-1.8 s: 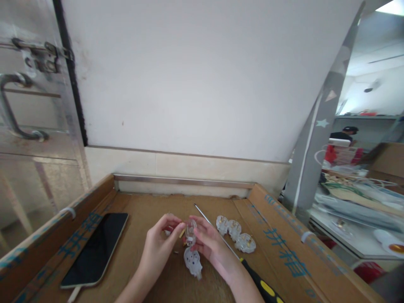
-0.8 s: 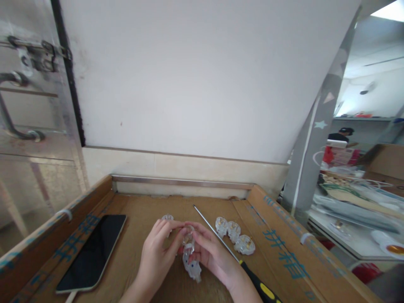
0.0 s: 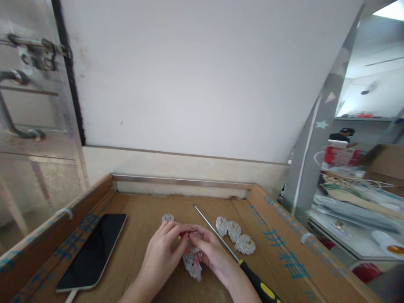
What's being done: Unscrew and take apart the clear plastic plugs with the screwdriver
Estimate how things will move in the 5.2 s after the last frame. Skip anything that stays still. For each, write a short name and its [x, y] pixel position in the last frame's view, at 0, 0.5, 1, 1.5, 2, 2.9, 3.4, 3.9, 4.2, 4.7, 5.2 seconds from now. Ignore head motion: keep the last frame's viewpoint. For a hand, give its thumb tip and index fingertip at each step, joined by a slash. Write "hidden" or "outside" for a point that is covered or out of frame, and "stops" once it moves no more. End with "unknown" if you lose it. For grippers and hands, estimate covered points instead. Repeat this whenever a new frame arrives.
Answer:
clear plastic plug cover: [191, 242] [193, 240] [193, 234] [192, 235] [194, 231] [199, 229] [191, 233] [196, 228] [199, 225] [198, 226] [191, 231]
left hand: [186, 235]/[193, 232] [185, 235]/[189, 234] [186, 232]/[188, 231] [184, 230]/[184, 232] [182, 228]/[184, 226] [184, 230]/[189, 223] [185, 230]/[187, 229] [184, 230]/[190, 224] [184, 241]/[191, 234] [182, 240]/[185, 242] [187, 235]/[189, 233]
right hand: [189, 234]/[183, 230] [191, 239]/[186, 221] [193, 228]/[191, 218] [188, 232]/[188, 220] [195, 225]/[192, 217] [201, 220]/[199, 218] [194, 226]/[191, 217] [199, 222]/[197, 215] [202, 221]/[201, 214] [202, 220]/[200, 215] [195, 224]/[194, 215]

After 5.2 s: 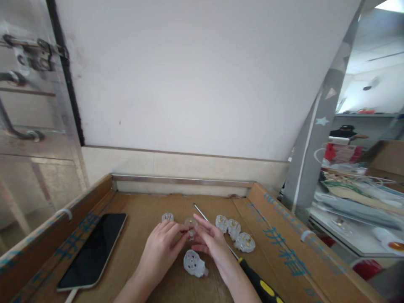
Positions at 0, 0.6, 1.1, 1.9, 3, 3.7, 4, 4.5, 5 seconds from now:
clear plastic plug cover: [190, 230] [188, 231] [188, 233] [188, 233] [191, 231] [194, 236] [195, 234] [203, 223] [184, 233]
white plastic plug base: [194, 263] [194, 263] [194, 263] [194, 263] [194, 263] [194, 263] [194, 263] [191, 246] [181, 232]
left hand: [186, 234]/[188, 232] [185, 233]/[189, 230] [185, 233]/[185, 232] [188, 234]/[187, 234] [189, 242]/[190, 220] [195, 249]/[193, 221] [194, 251]/[191, 219] [191, 259]/[191, 238] [183, 239]/[187, 225]
right hand: [194, 223]/[193, 214] [193, 224]/[191, 217] [190, 230]/[189, 219] [188, 233]/[188, 219] [194, 226]/[194, 217] [198, 226]/[190, 223] [199, 225]/[192, 224] [206, 216]/[203, 217] [191, 231]/[186, 230]

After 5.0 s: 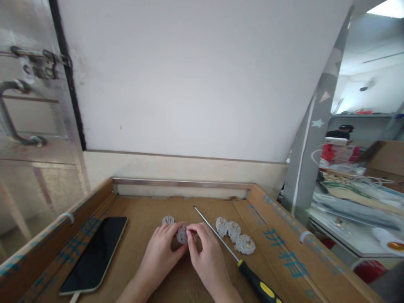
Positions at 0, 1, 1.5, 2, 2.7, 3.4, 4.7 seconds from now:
clear plastic plug cover: [184, 235] [184, 233] [183, 230] [183, 230] [185, 227] stops
white plastic plug base: [182, 235] [182, 231] [181, 227] [183, 224] [185, 221] stops
left hand: [184, 241]/[187, 227] [180, 240]/[186, 223] [182, 231]/[184, 220] [180, 227]/[183, 218] [182, 226]/[185, 220] [184, 230]/[186, 222] [180, 231]/[184, 224]
right hand: [191, 233]/[187, 233] [191, 235]/[185, 233] [189, 235]/[185, 228] [188, 232]/[185, 222] [190, 227]/[186, 223] [192, 228]/[189, 220] [191, 231]/[191, 218]

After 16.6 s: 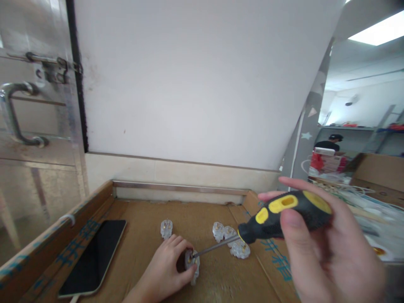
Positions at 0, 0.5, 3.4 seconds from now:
black and yellow screwdriver: [241, 234] [230, 224] [211, 198]
right hand: [280, 209]/[282, 184] [251, 193]/[255, 169] [205, 156]/[202, 146]

